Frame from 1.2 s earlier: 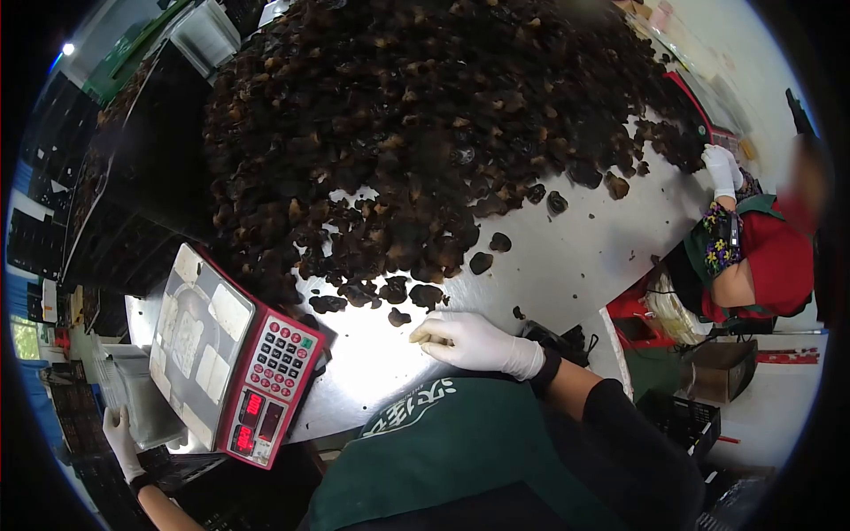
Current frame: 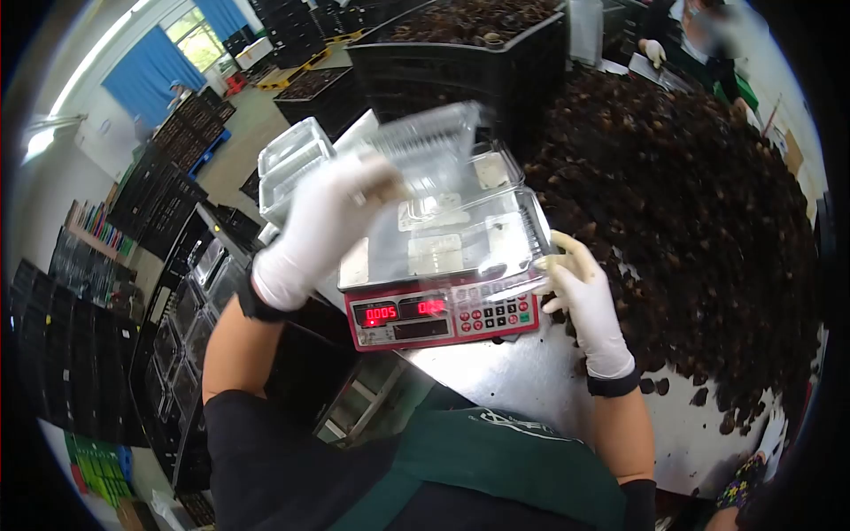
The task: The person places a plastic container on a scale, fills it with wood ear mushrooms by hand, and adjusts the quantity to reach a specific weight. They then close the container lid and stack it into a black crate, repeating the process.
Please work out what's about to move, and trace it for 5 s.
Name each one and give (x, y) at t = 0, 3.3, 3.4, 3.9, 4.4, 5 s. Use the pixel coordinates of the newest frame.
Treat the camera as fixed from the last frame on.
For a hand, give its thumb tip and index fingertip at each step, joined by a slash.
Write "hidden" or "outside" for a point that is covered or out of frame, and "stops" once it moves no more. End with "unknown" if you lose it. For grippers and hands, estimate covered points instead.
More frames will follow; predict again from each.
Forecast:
clear plastic clamshell container: (471, 232) (503, 207) (475, 216) (445, 210) stops
clear plastic clamshell container: (412, 153) hidden (574, 261) (695, 210) (618, 82) (562, 108)

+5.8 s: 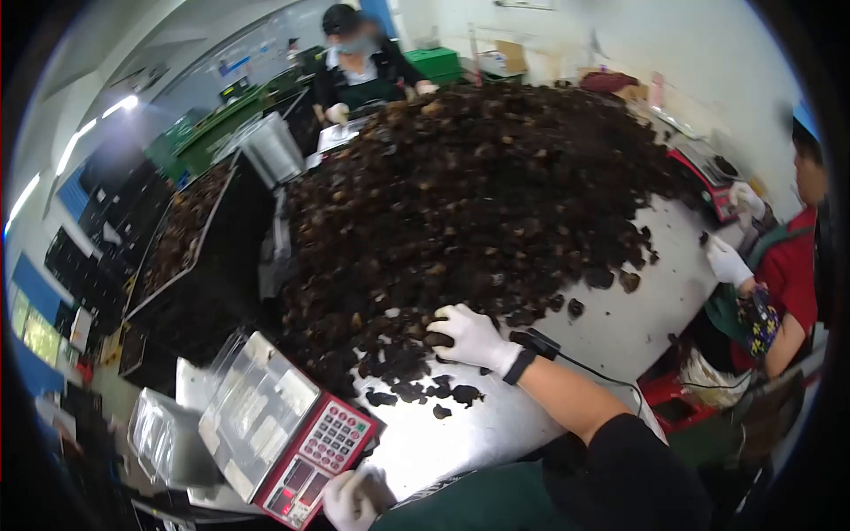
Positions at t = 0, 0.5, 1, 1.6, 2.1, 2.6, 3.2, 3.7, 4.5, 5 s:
handful of wood ear mushrooms: (438, 335) (449, 305) (322, 333) (253, 413) (257, 411) (261, 414) (262, 404) (275, 403) (265, 409) (265, 409)
wood ear mushroom piece: hidden hidden hidden hidden hidden (246, 388) (249, 364) (252, 368) (385, 450) (567, 384)
left hand: (359, 489)/(354, 475) (261, 451)/(252, 438) (271, 452)/(264, 441) (267, 455)/(244, 444) (256, 444)/(243, 423) (254, 444)/(242, 427) (256, 434)/(247, 420) (251, 406)/(247, 400) (387, 454)/(381, 446) (417, 454)/(418, 447)
right hand: (437, 347)/(433, 329) (433, 272)/(434, 287) (309, 304)/(312, 319) (240, 383)/(229, 379) (258, 387)/(250, 393) (245, 396)/(244, 387) (249, 372)/(242, 365) (253, 375)/(251, 365) (404, 458)/(394, 448) (562, 398)/(567, 391)

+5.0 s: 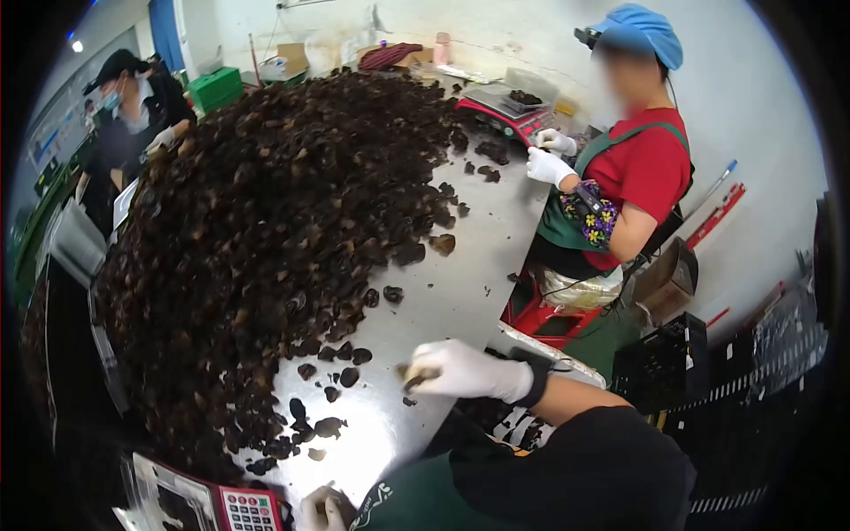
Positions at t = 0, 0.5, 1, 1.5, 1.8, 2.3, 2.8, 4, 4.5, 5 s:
small bunch of wood ear mushrooms: hidden hidden hidden (258, 388) (262, 422) (189, 448) (157, 528) hidden hidden hidden
left hand: (328, 500)/(324, 493) (320, 521)/(308, 516) (316, 522)/(304, 515) (318, 524)/(307, 516) (320, 525)/(310, 517) outside unknown
right hand: (417, 396)/(418, 386) (467, 349)/(485, 340) (266, 450)/(229, 432) (248, 392)/(254, 390) (269, 430)/(270, 427) (194, 462)/(191, 455) (162, 530)/(141, 517) (263, 459)/(247, 454) (247, 417)/(240, 412) (347, 362)/(346, 354)

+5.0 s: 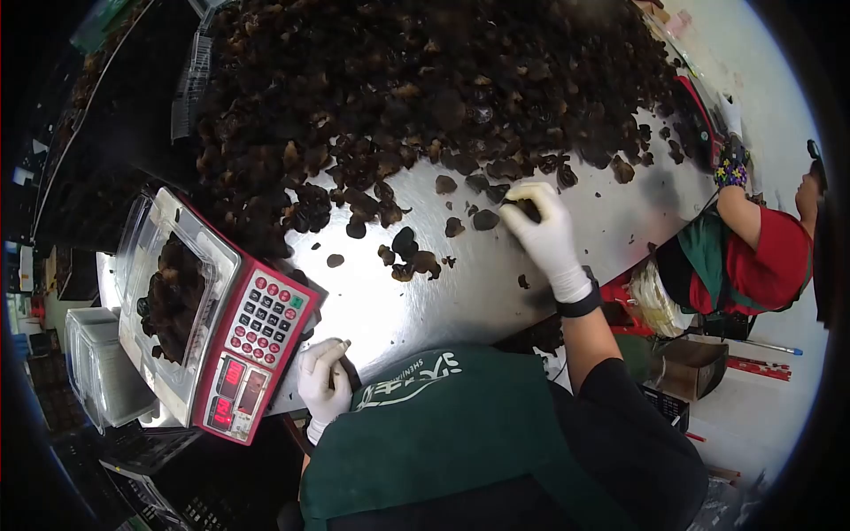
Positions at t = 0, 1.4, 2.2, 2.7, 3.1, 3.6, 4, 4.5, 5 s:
clear plastic clamshell container: (170, 285) (170, 285) (170, 285) (170, 285) (185, 261) (189, 265) (191, 274) (189, 270) (174, 272)
small bunch of wood ear mushrooms: (521, 210) (400, 237) (136, 282) hidden hidden hidden hidden hidden hidden
left hand: (335, 359)/(344, 346) (315, 387)/(314, 373) (105, 387)/(101, 372) (100, 361)/(100, 349) (115, 287)/(111, 291) (126, 289)/(107, 272) (126, 291)/(105, 274) (119, 287)/(101, 283) (109, 271)/(96, 252)
right hand: (507, 206)/(510, 198) (403, 239)/(388, 232) (122, 291)/(121, 259) (153, 218)/(164, 221) (210, 239)/(210, 240) (196, 252)/(184, 244) (190, 272)/(178, 262) (201, 243)/(211, 228) (597, 280)/(603, 277)

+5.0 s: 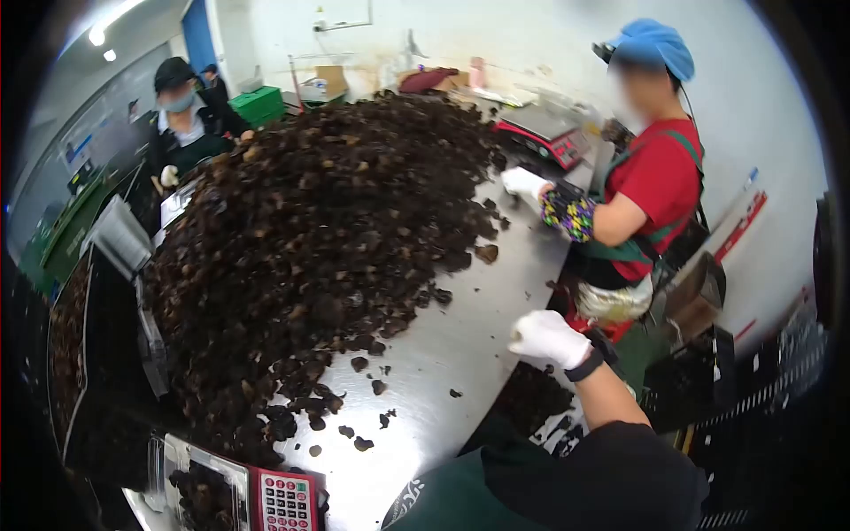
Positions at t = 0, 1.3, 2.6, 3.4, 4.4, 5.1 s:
clear plastic clamshell container: (202, 494) (229, 494) hidden hidden hidden hidden
clear plastic clamshell container: hidden hidden hidden hidden (183, 528) (203, 513)
left hand: (148, 496)/(131, 482) outside unknown
right hand: (507, 350)/(513, 343) (235, 479)/(212, 457) outside (352, 463)/(346, 461) (320, 433)/(306, 426) (235, 407)/(220, 400)

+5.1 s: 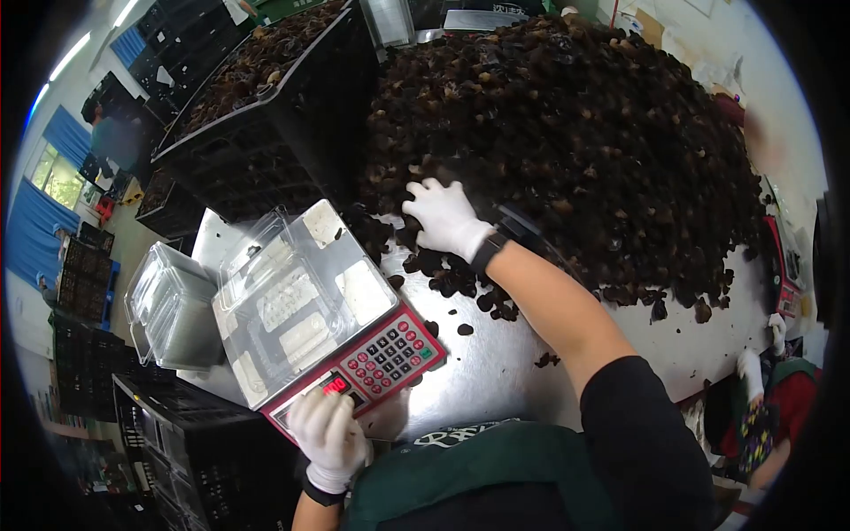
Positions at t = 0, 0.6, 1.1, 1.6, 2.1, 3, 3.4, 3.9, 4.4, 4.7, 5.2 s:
clear plastic clamshell container: (286, 299) (286, 299) (286, 299) (286, 299) (292, 292) (298, 297) (299, 290) (311, 281) (315, 278) (317, 285) (300, 293)
handful of wood ear mushrooms: hidden hidden (495, 228) (534, 227) (539, 221) (316, 298) stops
small bunch of wood ear mushrooms: hidden hidden hidden hidden hidden hidden hidden (477, 288) (477, 288) (446, 283) (453, 228)
left hand: (343, 415)/(348, 399) (439, 413)/(449, 404) (428, 410)/(444, 403) (305, 410)/(283, 389) (306, 373)/(303, 359) (291, 361)/(254, 327) (312, 341)/(299, 329) (304, 327)/(298, 319) (298, 335)/(292, 331) (301, 344)/(294, 332) (257, 361)/(246, 328)
right hand: (425, 231)/(415, 212) (551, 265)/(562, 228) (497, 253)/(496, 213) (525, 237)/(527, 227) (532, 190)/(514, 191) (269, 302)/(279, 296) (274, 312)/(272, 288) (334, 215)/(303, 202) (490, 332)/(482, 283) (456, 308)/(443, 284) (439, 238)/(433, 224)

